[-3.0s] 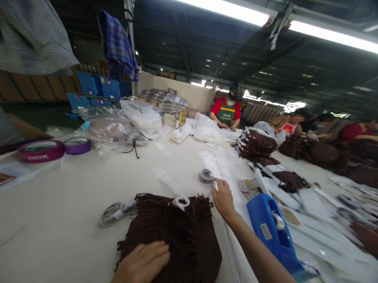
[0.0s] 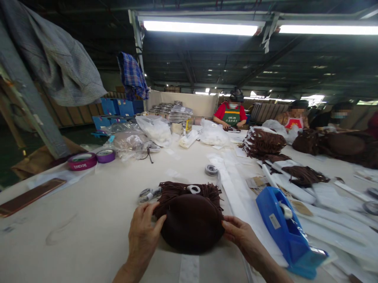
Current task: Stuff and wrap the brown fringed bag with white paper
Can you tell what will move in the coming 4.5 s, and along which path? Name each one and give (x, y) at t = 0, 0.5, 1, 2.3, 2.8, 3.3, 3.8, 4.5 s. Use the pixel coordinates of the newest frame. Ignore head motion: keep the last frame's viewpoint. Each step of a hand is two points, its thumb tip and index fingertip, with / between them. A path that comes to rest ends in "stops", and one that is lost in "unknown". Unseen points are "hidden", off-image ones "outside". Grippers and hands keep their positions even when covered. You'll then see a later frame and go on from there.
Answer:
brown fringed bag: (190, 218) (190, 218) (186, 218) (188, 216) (186, 202) (188, 216) (189, 219) (190, 222)
left hand: (164, 213)/(159, 205) (162, 203)/(160, 212) (169, 214)/(168, 204) unknown
right hand: (223, 221)/(219, 220) (223, 223)/(220, 221) (193, 216)/(191, 209) (219, 212)/(219, 205) (222, 223)/(221, 218) (222, 219)/(227, 220) (219, 226)/(225, 229) (226, 229)/(232, 230)

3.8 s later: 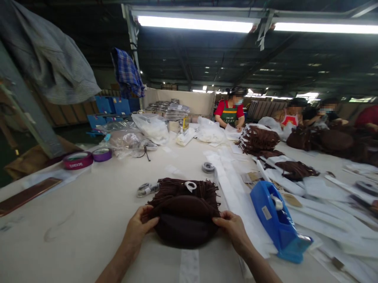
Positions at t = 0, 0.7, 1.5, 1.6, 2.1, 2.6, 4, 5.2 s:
left hand: (159, 216)/(153, 211) (161, 216)/(153, 212) (176, 217)/(182, 206) (182, 216)/(185, 217) (185, 240)/(191, 233) (172, 247)/(188, 233) (176, 248)/(188, 232) (174, 243)/(187, 233)
right hand: (214, 219)/(221, 222) (221, 222)/(227, 223) (220, 231)/(219, 232) (220, 231)/(219, 232) (200, 247)/(191, 236) (225, 214)/(228, 208) (204, 193)/(205, 189) (199, 234)/(194, 221)

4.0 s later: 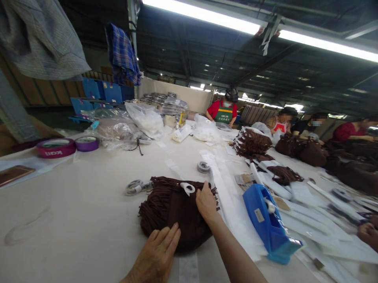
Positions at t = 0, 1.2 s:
right hand: (200, 191)/(200, 187) (193, 234)/(188, 220)

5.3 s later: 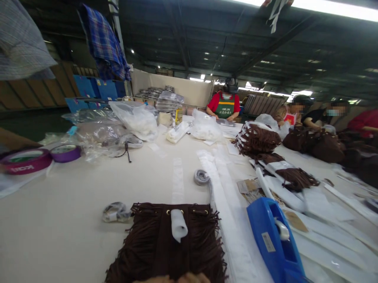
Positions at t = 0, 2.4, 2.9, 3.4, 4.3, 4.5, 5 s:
brown fringed bag: hidden (167, 224) (168, 224) (169, 224) (167, 252) (168, 256) (171, 265)

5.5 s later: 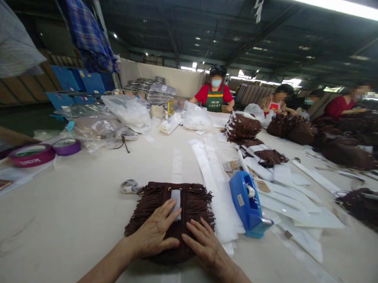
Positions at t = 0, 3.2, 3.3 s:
brown fringed bag: (171, 220) (166, 208) (171, 208)
white paper wrapping strip: (176, 203) (176, 185) (177, 206)
left hand: (175, 243)/(181, 211) (174, 221)/(182, 213) (173, 223)/(182, 214)
right hand: (196, 246)/(182, 237) (177, 182)/(178, 166) (173, 225)/(169, 214)

